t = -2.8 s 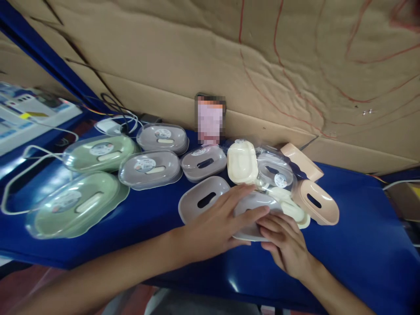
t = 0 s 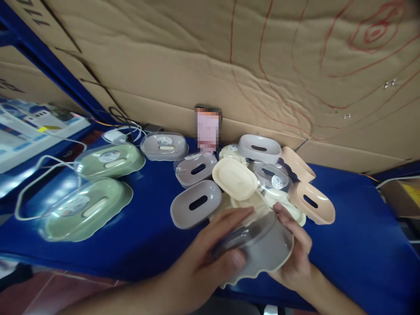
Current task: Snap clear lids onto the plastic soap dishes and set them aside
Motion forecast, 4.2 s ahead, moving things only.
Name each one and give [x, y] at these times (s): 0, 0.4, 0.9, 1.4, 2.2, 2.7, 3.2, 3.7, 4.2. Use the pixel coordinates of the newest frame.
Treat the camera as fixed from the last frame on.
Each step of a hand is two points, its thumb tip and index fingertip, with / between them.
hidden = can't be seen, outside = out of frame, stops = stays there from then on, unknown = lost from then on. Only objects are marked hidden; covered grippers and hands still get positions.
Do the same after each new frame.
gray slotted soap dish: [256, 249] [282, 237] [280, 213] [257, 224] [250, 191] [260, 143] stops
clear lid with sticker: [246, 234] [258, 190] [248, 141] [232, 146] stops
gray slotted soap dish: [196, 204] [196, 204] [196, 204] [196, 204] [196, 204] [196, 204] [196, 204] [200, 211] [211, 210]
cream soap dish base: [266, 267] [284, 263] [285, 211] [266, 216] [228, 203] [233, 196] [233, 204] [251, 212] [253, 209]
left hand: [241, 248]/[253, 205] [256, 197]/[277, 171] [263, 155]/[269, 136] [257, 260]/[261, 195] [227, 216]/[227, 183] [225, 209]/[228, 199] [220, 207]/[227, 195] [174, 232]/[197, 223] [191, 231]/[204, 219]
right hand: [250, 251]/[268, 245] [306, 228]/[305, 225] [294, 223]/[293, 225] [268, 253]/[260, 234] [274, 226]/[265, 200] [285, 156]/[277, 145] [230, 255]/[222, 242] [273, 207]/[256, 198] [243, 237]/[233, 230]

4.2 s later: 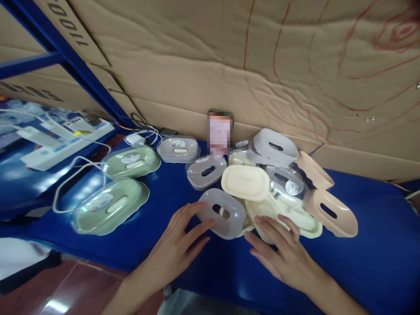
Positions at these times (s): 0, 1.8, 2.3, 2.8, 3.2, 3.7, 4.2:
green slotted soap dish: [112, 207] [238, 253] [246, 201] [261, 194] [256, 191] [258, 198] [258, 198]
clear lid with sticker: [105, 202] [220, 236] [230, 203] [250, 186] [228, 165] [213, 164] [205, 163]
cream soap dish base: [266, 215] [279, 221] stops
cream soap dish base: hidden [268, 257] [326, 172] [309, 195] [305, 191] [300, 205] [298, 214]
right hand: [255, 243]/[245, 235] outside/[267, 280] [360, 182]/[355, 177] [306, 200]/[318, 183] [273, 227]/[273, 205] [300, 222]/[296, 206] [277, 244]/[272, 219]

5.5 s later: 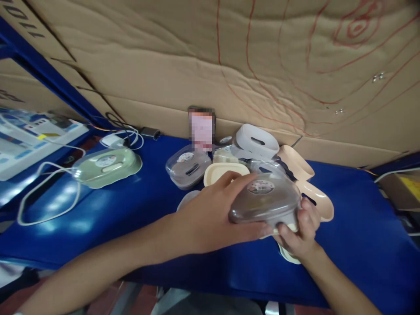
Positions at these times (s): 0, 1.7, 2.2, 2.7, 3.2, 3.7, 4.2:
gray slotted soap dish: [266, 206] [245, 173] [245, 173] [245, 173] [245, 173] [221, 191] [195, 209]
clear lid with sticker: [264, 194] [176, 182] stops
green slotted soap dish: [108, 167] [115, 170] [234, 236] [266, 221] [269, 207] [275, 202] [282, 212]
clear lid with sticker: [105, 162] [109, 166] [214, 237] [255, 219] [274, 142] [260, 138] [260, 138]
cream soap dish base: [287, 238] [261, 248] [269, 253] [277, 259] [287, 266] stops
left hand: [270, 233]/[261, 178] [132, 175]/[123, 158] [227, 284]/[222, 204] [283, 260]/[273, 198] [279, 155]/[287, 130] [251, 221]/[261, 198] [258, 234]/[270, 219]
right hand: [268, 218]/[269, 230] [250, 236]/[241, 231] [241, 272]/[241, 295] [269, 242]/[264, 248] [272, 216]/[265, 217] [277, 213]/[270, 217] [286, 218]/[283, 225]

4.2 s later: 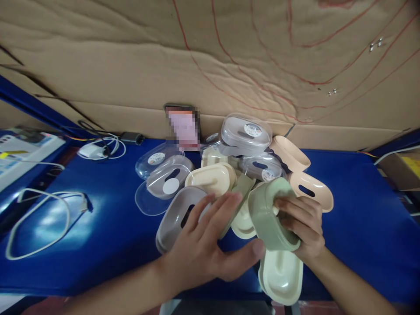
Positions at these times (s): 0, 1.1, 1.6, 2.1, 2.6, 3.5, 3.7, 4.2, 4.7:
gray slotted soap dish: [198, 248] [198, 248] [198, 248] [198, 248] [198, 248] [198, 248] [198, 248] [198, 248] [183, 248]
green slotted soap dish: [239, 194] [228, 206] [229, 200] [225, 192] stops
green slotted soap dish: [274, 214] [291, 164] [327, 164] [364, 174] [352, 170] stops
cream soap dish base: [282, 273] [282, 273] [282, 273] [282, 273] [301, 298] [254, 282] [242, 279] [229, 292] [188, 311]
cream soap dish base: hidden [236, 182] [238, 174] [264, 231] [265, 225] stops
left hand: [250, 240]/[259, 226] [242, 202]/[241, 165] [214, 201]/[216, 173] [244, 246]/[251, 232] [270, 267]/[286, 253] outside/[260, 270] outside/[252, 270] outside/[227, 299] outside/[193, 301]
right hand: [281, 217]/[277, 226] [290, 189]/[288, 174] [311, 188]/[309, 169] [365, 185]/[367, 180] [349, 239]/[354, 220] [275, 278]/[261, 256] [254, 294]/[249, 262] [268, 278]/[266, 265] [194, 273]/[189, 261]

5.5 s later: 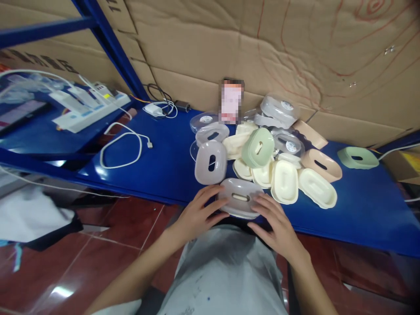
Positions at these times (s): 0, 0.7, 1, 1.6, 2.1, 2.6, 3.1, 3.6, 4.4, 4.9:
gray slotted soap dish: [211, 163] [202, 165] [160, 147] [164, 144] stops
clear lid with sticker: [203, 147] [203, 147] [203, 147] [199, 171] [239, 199] [242, 192] [240, 194] [241, 193] [369, 196] [341, 188]
gray slotted soap dish: [240, 198] [241, 194] [241, 195] [241, 195] [244, 195] [241, 197] [239, 197] [240, 196] [361, 199] [334, 189]
green slotted soap dish: [259, 148] [259, 148] [259, 148] [259, 148] [259, 148] [259, 148] [259, 148] [259, 148] [245, 164] [245, 165]
cream soap dish base: [239, 211] [240, 197] [240, 196] [239, 196] hidden hidden hidden hidden [302, 211] [287, 220]
left hand: [226, 212]/[229, 201] [199, 190]/[204, 183] [166, 163]/[168, 157] [178, 181]/[179, 177] [225, 189]/[231, 179] [232, 209]/[236, 184] [231, 214]/[234, 184] [232, 212]/[235, 184] [229, 198]/[237, 184] [289, 245]/[292, 218]
right hand: [253, 221]/[249, 209] [251, 216]/[245, 205] [251, 216]/[245, 204] [251, 215]/[255, 198] [248, 216]/[249, 204] [250, 210]/[250, 193] [248, 215]/[245, 199] [246, 215]/[244, 199] [346, 211]/[383, 208] [328, 206]/[354, 199]

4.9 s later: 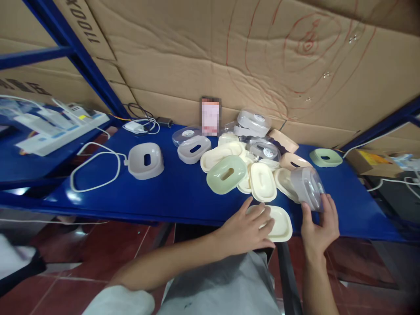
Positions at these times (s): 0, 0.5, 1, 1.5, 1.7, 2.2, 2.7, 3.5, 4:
clear lid with sticker: [311, 186] [252, 218] [244, 215] [343, 193] [332, 193] [326, 188] stops
gray slotted soap dish: [304, 188] [248, 223] [242, 219] [337, 196] [329, 196] [324, 191] stops
green slotted soap dish: [226, 174] [226, 174] [226, 174] [226, 174] [224, 178] [233, 204] [221, 195] [231, 207] [230, 206]
cream soap dish base: [272, 223] [235, 236] [242, 230] hidden hidden hidden hidden hidden hidden
cream soap dish base: [262, 181] [262, 181] [262, 181] [262, 181] [262, 181] [262, 181] [253, 205] [229, 209] [227, 208]
left hand: [273, 247]/[274, 220] [237, 246]/[235, 209] [237, 241]/[239, 208] [222, 204]/[223, 188] [211, 199]/[216, 194] [212, 221]/[217, 217] [206, 218]/[200, 208] [219, 225]/[220, 216] [217, 222]/[220, 215]
right hand: [303, 205]/[322, 196] [264, 242]/[264, 226] [256, 234]/[251, 221] [321, 208]/[355, 200] [320, 204]/[343, 193] [276, 215]/[278, 201] [265, 230]/[255, 226] [246, 230]/[242, 220] [261, 165]/[265, 144]

